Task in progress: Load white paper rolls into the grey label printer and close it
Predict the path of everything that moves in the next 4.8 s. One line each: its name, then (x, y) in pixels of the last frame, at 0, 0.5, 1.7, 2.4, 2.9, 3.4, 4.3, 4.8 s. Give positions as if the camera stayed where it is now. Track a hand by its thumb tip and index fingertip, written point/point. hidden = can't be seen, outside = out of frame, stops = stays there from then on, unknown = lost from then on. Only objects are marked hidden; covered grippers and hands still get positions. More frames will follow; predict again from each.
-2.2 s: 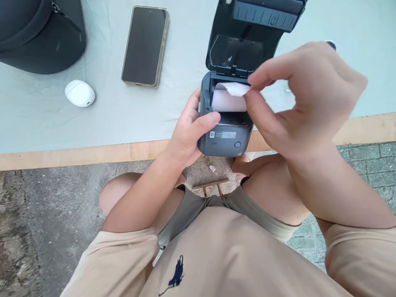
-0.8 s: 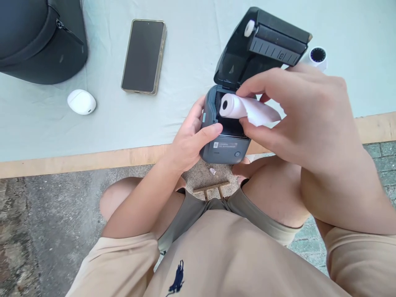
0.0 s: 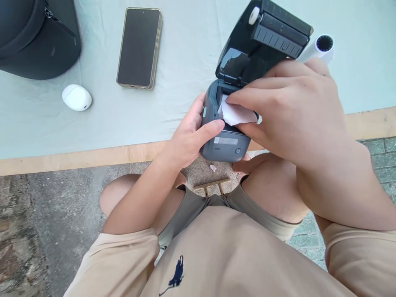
white paper roll with small core: (236, 111) (224, 110) (227, 121) (223, 146) (223, 146) (222, 141) (227, 111) (229, 112)
left hand: (222, 120)/(224, 94) (211, 105)/(216, 92) (225, 137)/(211, 87) (204, 119)/(208, 86) (215, 114)/(211, 88) (191, 89)/(214, 85) (206, 99)/(218, 78) (213, 103)/(220, 79)
right hand: (240, 112)/(243, 120) (234, 115)/(233, 122) unknown

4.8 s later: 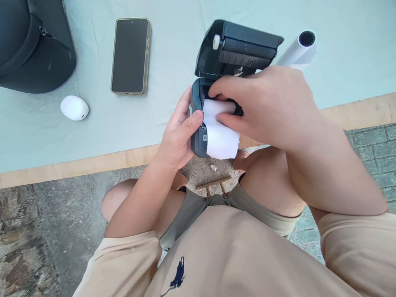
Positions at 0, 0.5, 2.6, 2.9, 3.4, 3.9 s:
grey label printer: (218, 106) (209, 99) (214, 100) (212, 101) (209, 97) (214, 99)
white paper roll with small core: (220, 112) (284, 44) hidden hidden (252, 69) (252, 69)
white paper roll with wide black core: (298, 50) hidden hidden (221, 92) (205, 112) (215, 116)
left hand: (202, 105)/(207, 81) (185, 95)/(202, 85) (193, 96)/(201, 80) (193, 95)/(203, 83) (200, 115)/(198, 89) (215, 136)/(196, 86)
right hand: (225, 113)/(220, 100) (281, 47)/(282, 37) unknown

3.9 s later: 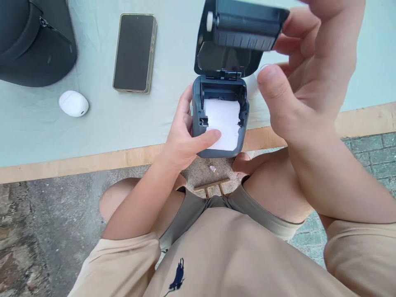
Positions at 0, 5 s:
grey label printer: (222, 101) (210, 118)
white paper roll with wide black core: (222, 118) (207, 152)
right hand: (265, 74)/(262, 21) (217, 141)/(215, 82)

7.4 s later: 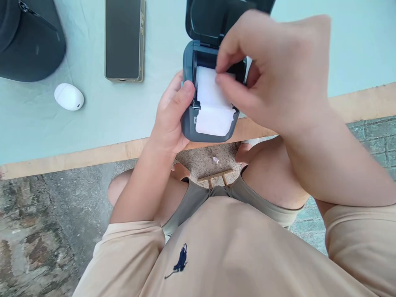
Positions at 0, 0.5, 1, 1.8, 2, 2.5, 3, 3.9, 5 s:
grey label printer: (213, 81) (205, 87) (201, 79) (201, 77) (202, 76) (200, 77) (200, 77) (208, 81) (201, 75)
white paper roll with small core: (262, 56) (262, 56) (262, 56) (262, 56) (258, 49) (271, 44) (290, 38) (234, 47) (203, 92)
white paper roll with wide black core: (213, 89) (276, 48) (340, 6) (324, 21) stops
left hand: (187, 67)/(205, 73) (185, 75)/(197, 76) (171, 59)/(203, 71) (174, 57)/(206, 70) (172, 58)/(203, 71) (170, 55)/(203, 71) (170, 55)/(204, 67) (205, 90)/(201, 72) (203, 99)/(191, 70)

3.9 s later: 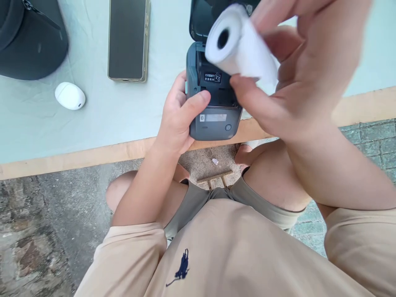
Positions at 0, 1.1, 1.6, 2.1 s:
grey label printer: (214, 83) (207, 76) (212, 77) (213, 91)
white paper roll with small core: (241, 50) (209, 93) (215, 104) (214, 134)
left hand: (211, 91)/(206, 73) (209, 100)/(197, 71) (215, 112)/(195, 59) (201, 99)/(196, 64)
right hand: (235, 77)/(246, 65) (222, 95)/(230, 56) (238, 78)/(239, 47) (222, 108)/(217, 40)

